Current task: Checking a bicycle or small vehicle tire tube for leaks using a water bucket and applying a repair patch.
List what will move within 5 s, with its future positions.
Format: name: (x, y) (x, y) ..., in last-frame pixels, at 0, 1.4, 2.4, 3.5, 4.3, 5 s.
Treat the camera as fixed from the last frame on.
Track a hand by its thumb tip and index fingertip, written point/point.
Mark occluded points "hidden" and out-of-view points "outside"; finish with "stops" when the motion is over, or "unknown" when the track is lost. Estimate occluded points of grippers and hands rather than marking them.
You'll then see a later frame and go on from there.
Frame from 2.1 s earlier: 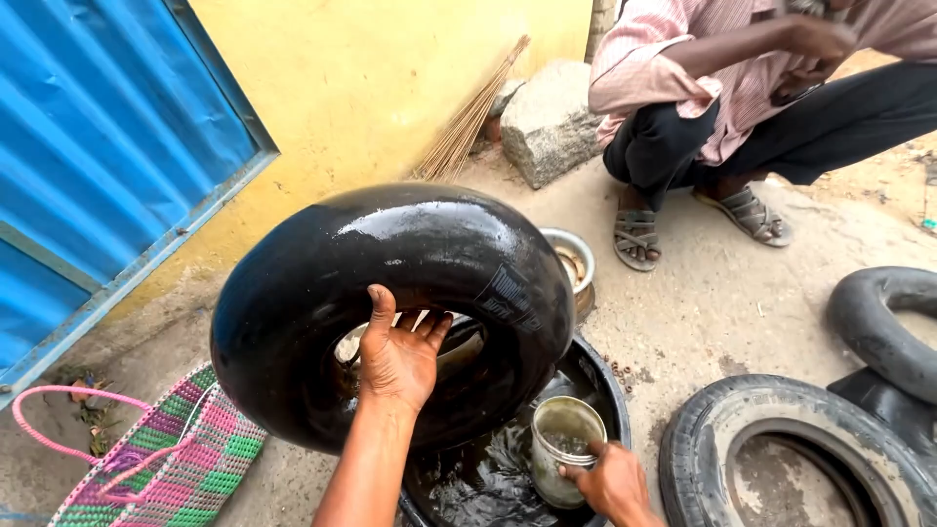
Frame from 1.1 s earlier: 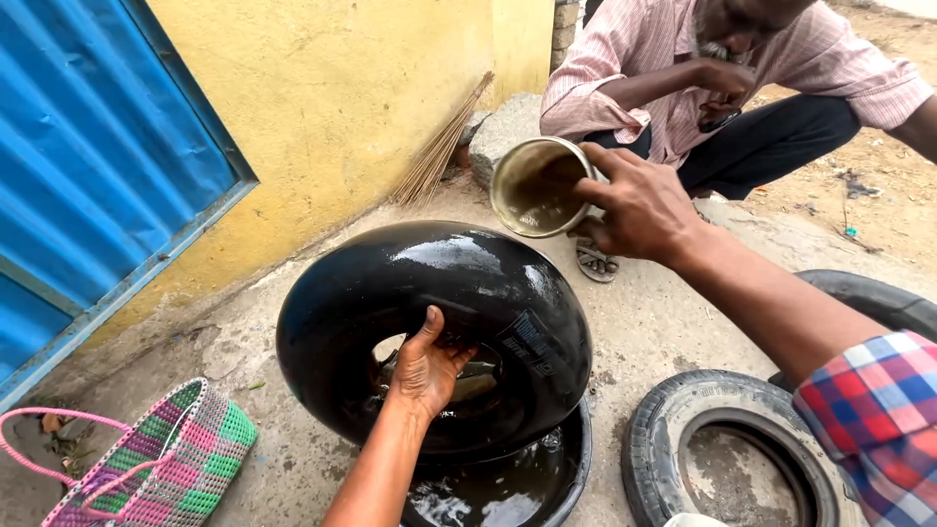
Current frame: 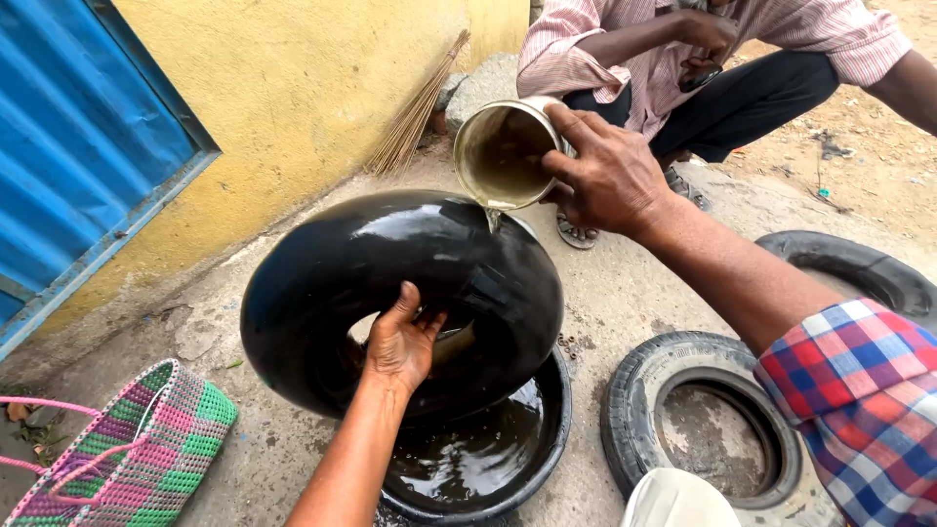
inflated black inner tube with blue stripe: (401, 307) (422, 306) (418, 312) (414, 310) (417, 308) (445, 316)
dirty white plastic jar: (511, 151) (507, 144) (506, 145) (503, 142) (507, 143) (544, 168)
left hand: (408, 288)/(420, 277) (399, 285)/(430, 277) (408, 287)/(431, 283) (412, 291)/(433, 280) (404, 291)/(426, 284) (357, 280)/(427, 274)
right hand: (552, 192)/(553, 162) (551, 187)/(548, 157) (556, 184)/(552, 161) (555, 185)/(549, 164) (562, 185)/(556, 168) (564, 210)/(576, 177)

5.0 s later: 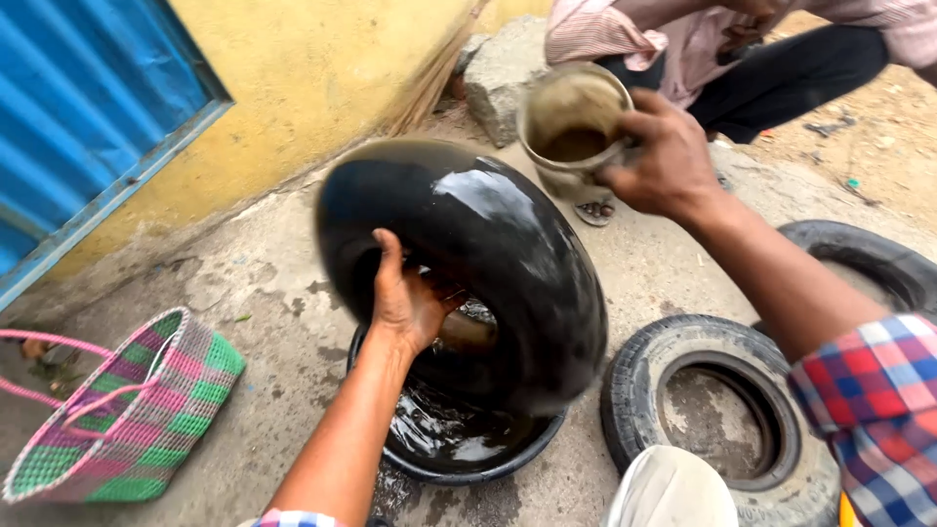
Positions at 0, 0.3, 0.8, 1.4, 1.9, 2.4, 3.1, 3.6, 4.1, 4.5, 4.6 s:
inflated black inner tube with blue stripe: (461, 278) (474, 299) (435, 298) (434, 256) (422, 305) (314, 209) (300, 201) (286, 210) (303, 251) (371, 274) (384, 289)
dirty white plastic jar: (575, 129) (561, 263) (493, 308) (462, 302) (479, 332) (503, 333) (475, 316) (459, 379) (497, 369) (604, 209) (592, 151)
left hand: (375, 234)/(444, 236) (372, 214)/(440, 220) (377, 216)/(365, 210) (438, 291)/(440, 290) (403, 272)/(399, 263) (336, 204)/(345, 202) (318, 189)/(326, 178) (315, 192)/(323, 190) (305, 207)/(322, 202) (377, 228)/(389, 224) (405, 237)/(411, 231)
right hand: (593, 176)/(609, 141) (561, 296)/(555, 260) (476, 307)/(490, 278) (454, 283)/(479, 254) (493, 358)/(512, 313) (518, 367)/(516, 331) (461, 356)/(448, 343) (454, 408)/(435, 410) (505, 391)/(518, 364) (610, 250)/(626, 202) (608, 191)/(624, 152)

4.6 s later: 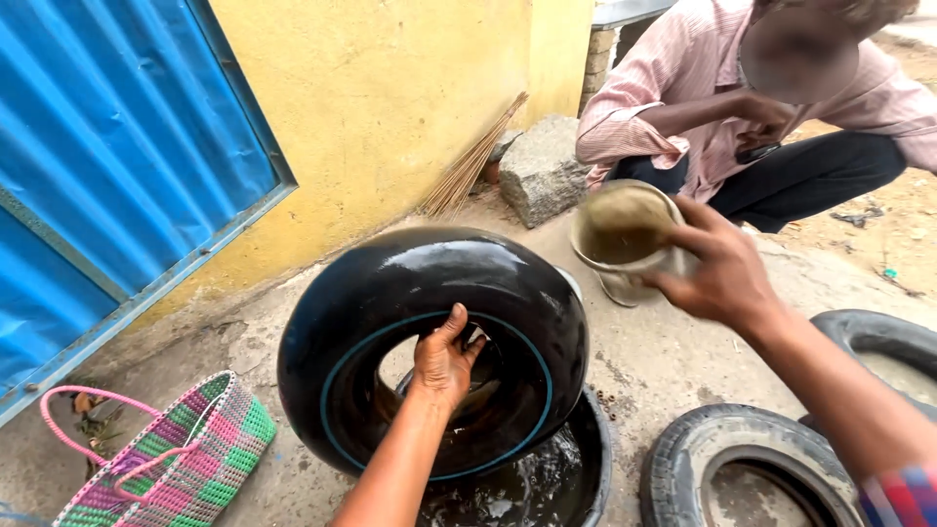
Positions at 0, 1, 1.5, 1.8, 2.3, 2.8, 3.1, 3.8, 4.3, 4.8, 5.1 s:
inflated black inner tube with blue stripe: (433, 354) (455, 353) (457, 349) (457, 344) (464, 333) (453, 353) (453, 332) (443, 325) (452, 330) (457, 327) (460, 329)
dirty white plastic jar: (630, 240) (552, 223) (554, 220) (555, 217) (560, 202) (562, 205) (563, 201) (566, 202) stops
left hand: (457, 307)/(459, 302) (489, 332)/(474, 315) (487, 327)/(473, 314) (484, 325)/(473, 313) (478, 321)/(465, 303) (449, 325)/(458, 318) (428, 320)/(437, 310) (426, 312)/(452, 298) (432, 317)/(457, 307) (454, 315)/(468, 304) (455, 313)/(468, 306)
right hand: (645, 275)/(659, 242) (586, 257)/(590, 233) (591, 255)/(594, 232) (589, 252)/(595, 230) (595, 242)/(600, 220) (600, 242)/(603, 222) (597, 238)/(603, 222) (601, 240)/(609, 227) stops

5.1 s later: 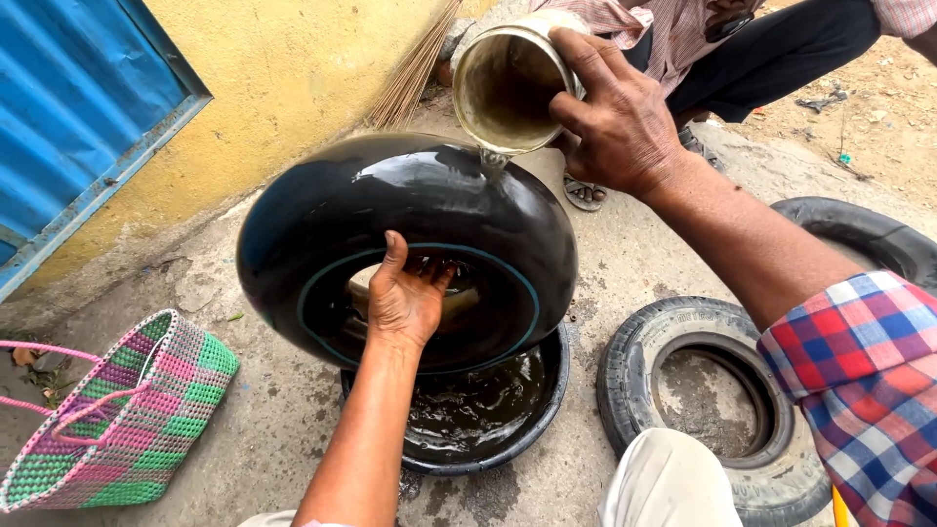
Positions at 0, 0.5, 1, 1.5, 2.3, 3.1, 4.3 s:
inflated black inner tube with blue stripe: (406, 255) (410, 261) (419, 263) (422, 265) (424, 262) (423, 276) (429, 272)
dirty white plastic jar: (517, 83) (512, 84) (512, 89) (504, 99) (511, 99) (514, 90) (514, 92)
left hand: (393, 237)/(415, 229) (388, 241)/(417, 232) (393, 241)/(423, 241) (390, 234)/(427, 237) (394, 238)/(428, 241) (404, 247)/(430, 246) (429, 255)/(453, 250)
right hand: (561, 132)/(565, 111) (557, 132)/(563, 115) (562, 138)/(563, 119) (554, 136)/(560, 125) (564, 147)/(560, 128) (563, 150)/(558, 133) (553, 153)/(556, 137)

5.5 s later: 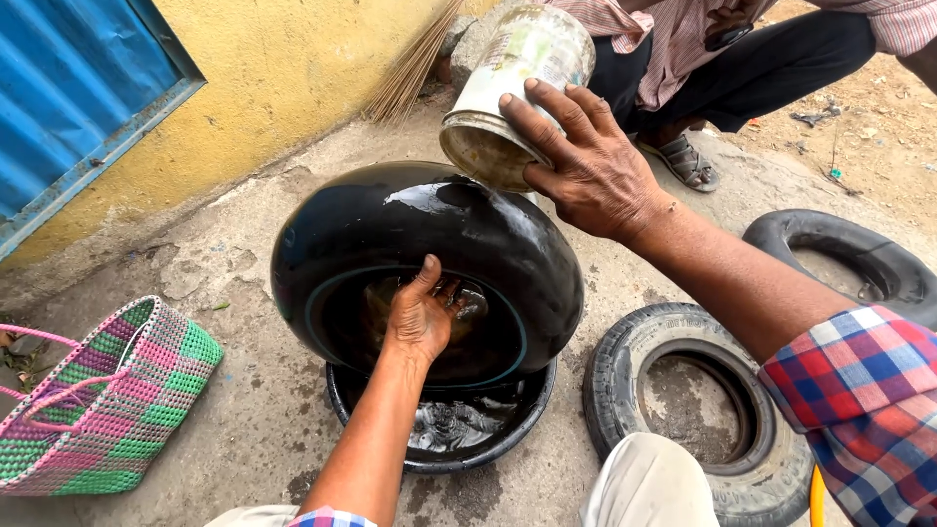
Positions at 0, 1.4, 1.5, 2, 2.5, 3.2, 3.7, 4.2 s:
inflated black inner tube with blue stripe: (426, 278) (431, 396) (427, 387) (442, 379) (391, 288) (392, 280) stops
dirty white plastic jar: (517, 97) outside outside stops
left hand: (429, 262)/(444, 257) (522, 448)/(483, 362) (504, 426)/(470, 354) (480, 425)/(460, 416) (424, 334)/(419, 337) (433, 339)/(432, 329) stops
right hand: (544, 176)/(537, 172) outside (769, 466)/(806, 454) (530, 461)/(558, 438) (482, 400)/(494, 388) (503, 326)/(499, 334) (442, 298)/(434, 309) (438, 293)/(430, 302)

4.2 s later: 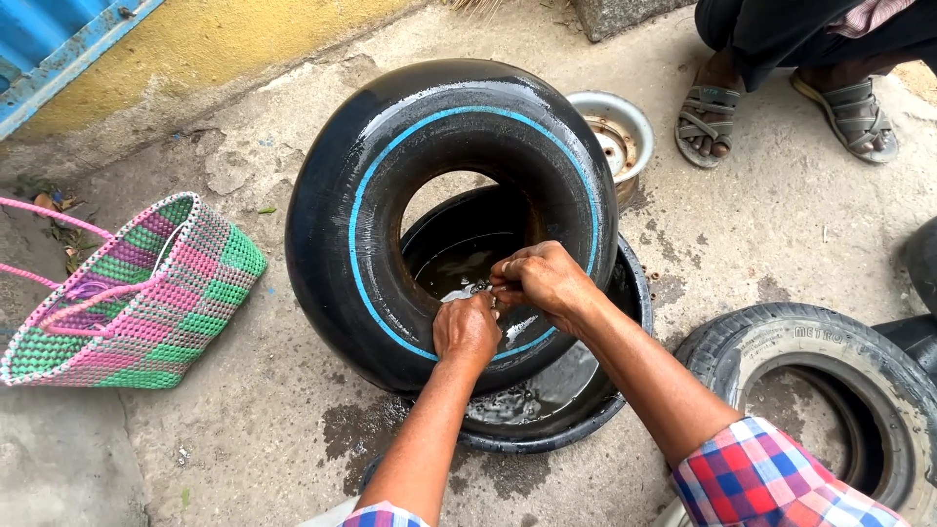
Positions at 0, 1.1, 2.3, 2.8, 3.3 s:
inflated black inner tube with blue stripe: (451, 230) (453, 236) hidden hidden (594, 253)
right hand: (508, 263)/(494, 270) (595, 412)/(598, 399) outside outside outside

